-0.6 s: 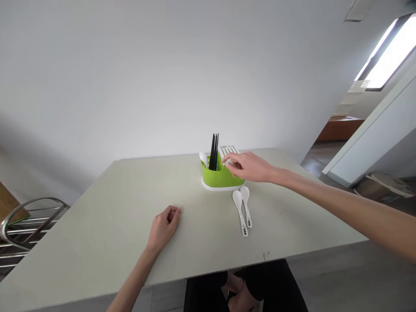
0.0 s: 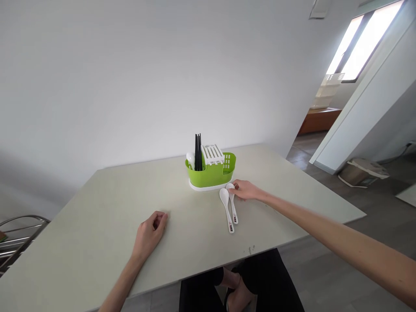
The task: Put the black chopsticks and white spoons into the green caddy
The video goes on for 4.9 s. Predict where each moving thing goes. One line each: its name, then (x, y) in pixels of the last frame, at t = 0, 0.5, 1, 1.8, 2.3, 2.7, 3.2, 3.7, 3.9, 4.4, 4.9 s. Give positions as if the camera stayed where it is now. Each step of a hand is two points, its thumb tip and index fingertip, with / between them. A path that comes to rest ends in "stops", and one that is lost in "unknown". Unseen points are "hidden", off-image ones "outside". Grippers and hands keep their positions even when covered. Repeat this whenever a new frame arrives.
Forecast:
white plastic spoon: (232, 199) (241, 192) (204, 146) (184, 164) (191, 165) stops
white plastic spoon: (226, 207) (226, 207) (226, 207) (226, 207) (226, 209) (227, 208) (213, 228) (177, 150) (186, 159) (191, 162) (187, 162)
left hand: (167, 215)/(165, 222) (167, 214)/(165, 223) (167, 217)/(166, 225) (167, 221)/(168, 229) (168, 218)/(167, 227) (171, 214)/(168, 222) (202, 211)/(202, 212) (166, 148)/(168, 150) (176, 160)/(182, 155) (189, 175)/(189, 163) (181, 222)/(182, 222)
right hand: (229, 191)/(231, 191) (239, 180)/(238, 183) (207, 131)/(209, 134) (185, 167)/(183, 159) (222, 193)/(223, 194) (224, 200)/(233, 198) (202, 218)/(212, 224) (247, 191)/(245, 194) (253, 191)/(251, 194) stops

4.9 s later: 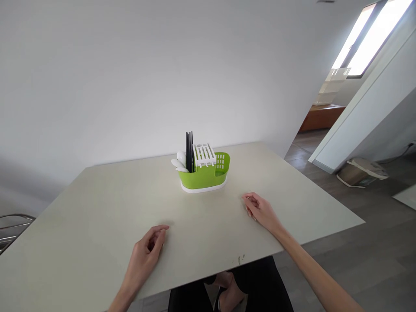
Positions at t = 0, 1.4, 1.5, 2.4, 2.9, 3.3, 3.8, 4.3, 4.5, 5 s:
left hand: (167, 230)/(169, 228) (185, 220)/(186, 222) (184, 220)/(186, 221) (174, 237)/(175, 236) stops
right hand: (244, 198)/(243, 201) (245, 197)/(244, 199) (245, 197)/(244, 199) (245, 198)/(244, 200) (245, 199)/(243, 201) (245, 199)/(243, 201) (244, 199)/(243, 201) (235, 195)/(231, 182) (225, 190)/(222, 171) (219, 190)/(215, 174)

